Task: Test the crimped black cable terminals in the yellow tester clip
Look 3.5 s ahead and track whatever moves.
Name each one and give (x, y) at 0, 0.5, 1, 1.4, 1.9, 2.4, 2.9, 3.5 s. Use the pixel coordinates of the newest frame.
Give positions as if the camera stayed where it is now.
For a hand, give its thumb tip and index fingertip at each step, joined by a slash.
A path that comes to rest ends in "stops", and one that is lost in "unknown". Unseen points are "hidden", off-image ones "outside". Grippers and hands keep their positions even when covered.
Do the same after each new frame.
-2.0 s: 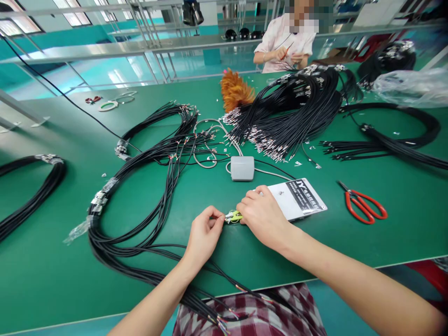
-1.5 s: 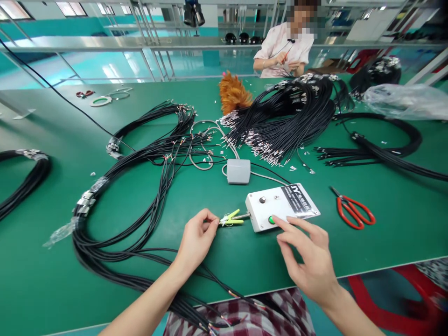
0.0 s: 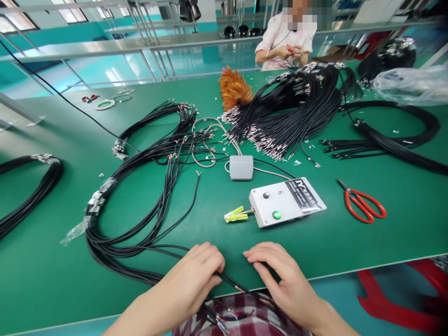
black cable with crimped terminals: (223, 275) (231, 257) (228, 253) (230, 251) (229, 250) (230, 249) (211, 224) (216, 220)
left hand: (215, 270)/(219, 280) (230, 259)/(240, 263) (232, 253)/(236, 263) (234, 250)/(236, 262) (235, 246)/(232, 250) (229, 244)/(230, 257) (216, 220)/(215, 229) (222, 216)/(221, 224)
right hand: (257, 264)/(248, 262) (240, 307)/(227, 316) (240, 251)/(240, 262) (241, 246)/(238, 252) (230, 248)/(236, 258) (232, 254)/(236, 252) (237, 216)/(239, 217) (236, 215)/(239, 216)

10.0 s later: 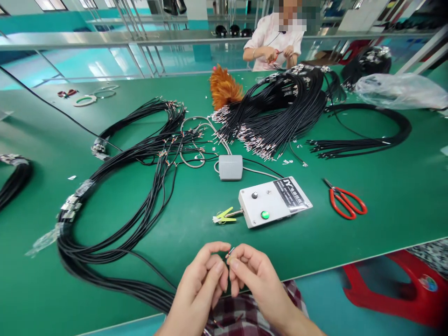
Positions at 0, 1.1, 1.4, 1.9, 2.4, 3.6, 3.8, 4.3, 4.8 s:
black cable with crimped terminals: (225, 259) (222, 257) (225, 261) (222, 258) (214, 251) (207, 245) stops
left hand: (226, 258)/(229, 249) (222, 256)/(227, 246) (236, 261)/(234, 262) (222, 255)/(220, 264) (210, 246)/(212, 257) (208, 243)/(202, 238) (209, 244)/(204, 237) (214, 237)/(211, 243) (212, 238)/(208, 247)
right hand: (228, 258)/(231, 269) (225, 257)/(225, 259) (220, 264)/(228, 268) (232, 258)/(229, 267) (224, 249)/(229, 253) (220, 245)/(216, 247) (215, 245)/(213, 242) (215, 249)/(214, 257) (217, 243)/(218, 245)

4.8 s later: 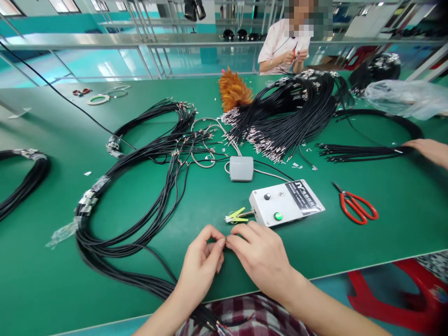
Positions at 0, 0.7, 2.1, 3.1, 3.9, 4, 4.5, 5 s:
black cable with crimped terminals: (224, 243) (216, 221) (208, 251) hidden hidden hidden hidden hidden
black cable with crimped terminals: hidden hidden hidden hidden (227, 262) (229, 261) (223, 250) (218, 256)
left hand: (227, 236)/(222, 246) (224, 216)/(219, 222) (221, 227)/(212, 223) (200, 305)/(200, 304) (229, 263)/(234, 276) (232, 261)/(236, 275) (228, 250)/(228, 256) (227, 253)/(225, 262)
right hand: (231, 241)/(231, 244) (244, 213)/(244, 218) (270, 258)/(261, 261) (266, 257)/(257, 260) (248, 261)/(240, 260) (245, 255)/(239, 256) (235, 250)/(234, 253) (233, 244)/(232, 252)

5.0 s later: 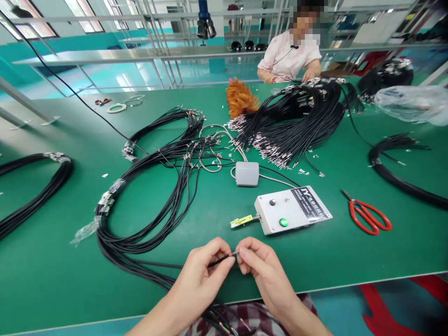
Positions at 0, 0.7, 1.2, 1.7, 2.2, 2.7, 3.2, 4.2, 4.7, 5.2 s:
black cable with crimped terminals: (224, 259) (226, 252) (224, 251) (228, 253) (228, 249) (219, 229) (223, 224) (209, 217) (185, 187) hidden
left hand: (232, 255)/(230, 265) (231, 253)/(230, 261) (231, 253)/(232, 251) (228, 248)/(227, 255) (231, 245)/(230, 259) (228, 224)/(224, 233) (229, 220)/(227, 228) (211, 213)/(210, 214) (196, 190)/(197, 189) (232, 261)/(235, 268)
right hand: (239, 247)/(237, 255) (239, 250)/(237, 255) (229, 250)/(231, 260) (232, 247)/(235, 258) (232, 251)/(239, 259) (248, 221)/(244, 218) (248, 218)/(248, 223) (289, 246)/(285, 251) (278, 260)/(269, 260) (257, 259)/(253, 258)

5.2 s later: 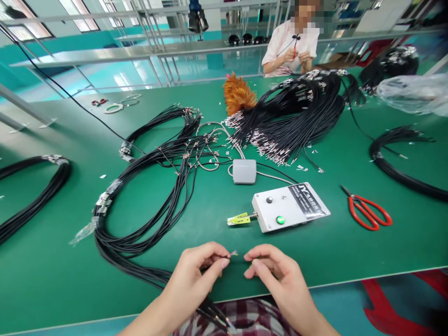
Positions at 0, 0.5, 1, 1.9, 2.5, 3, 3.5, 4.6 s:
black cable with crimped terminals: (225, 258) (222, 250) (223, 250) (227, 255) (223, 248) (221, 239) (217, 225) (219, 224)
left hand: (228, 259)/(231, 266) (228, 251)/(228, 258) (228, 251)/(230, 260) (235, 254)/(236, 255) (223, 241)/(221, 252) (224, 234)/(222, 245) (225, 220)/(219, 229) (222, 221)/(221, 228)
right hand: (252, 257)/(248, 256) (228, 252)/(231, 252) (230, 249)/(233, 249) (223, 254)/(226, 258) (239, 249)/(236, 246) (243, 229)/(243, 230) (246, 217)/(246, 223) (287, 234)/(284, 238)

